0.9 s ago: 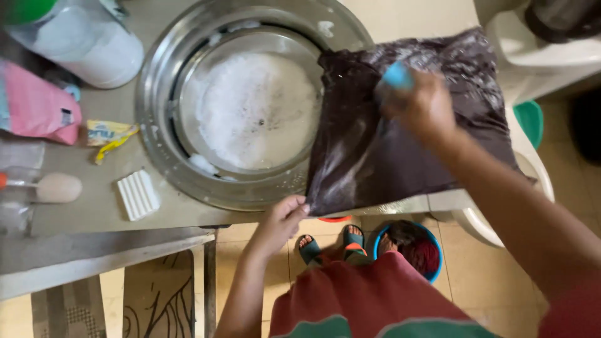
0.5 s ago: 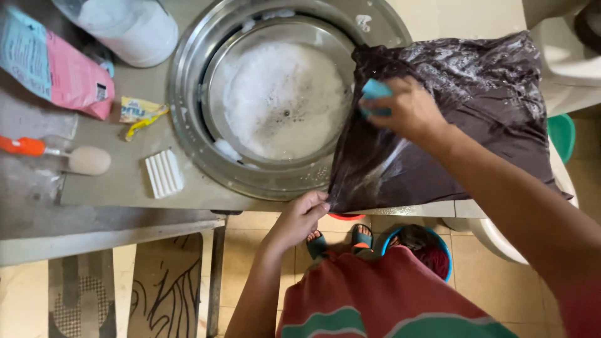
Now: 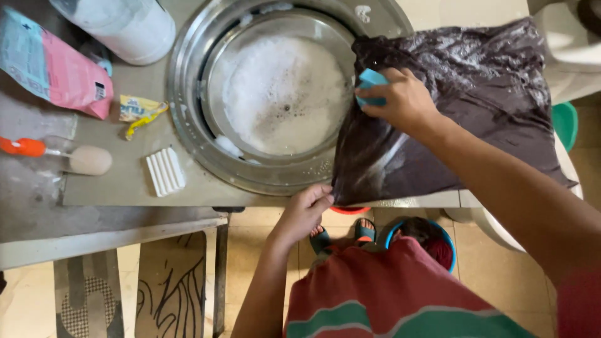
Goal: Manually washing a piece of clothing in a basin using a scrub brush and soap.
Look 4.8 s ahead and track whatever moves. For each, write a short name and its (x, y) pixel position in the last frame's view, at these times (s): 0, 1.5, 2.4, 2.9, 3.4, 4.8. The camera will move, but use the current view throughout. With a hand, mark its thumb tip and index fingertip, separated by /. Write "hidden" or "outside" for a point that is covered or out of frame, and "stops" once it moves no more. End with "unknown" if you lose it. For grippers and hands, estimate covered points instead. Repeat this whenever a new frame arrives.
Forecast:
dark brown garment: (446, 115) (447, 119) (427, 116) (431, 117) (433, 121) (480, 118)
blue scrub brush: (372, 88) (429, 150) (536, 134) (565, 98) (543, 92) hidden
left hand: (331, 198)/(335, 196) (324, 146)/(327, 140) (315, 149)/(318, 146) (314, 151)/(319, 151) (318, 141)/(321, 144) (357, 186)/(341, 193)
right hand: (366, 116)/(361, 98) (414, 173)/(416, 148) (476, 165)/(481, 153) (515, 115)/(516, 110) (548, 91)/(550, 76) unknown

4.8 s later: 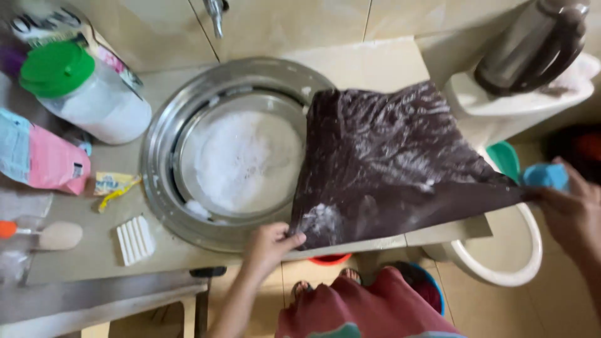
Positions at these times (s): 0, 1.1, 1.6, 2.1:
dark brown garment: (390, 164) (380, 157) (386, 157) (375, 160)
blue scrub brush: hidden (326, 222) (353, 207) (354, 147)
left hand: (303, 234)/(290, 242) (290, 231)/(290, 241) (291, 234)/(294, 242) (266, 236)/(286, 249)

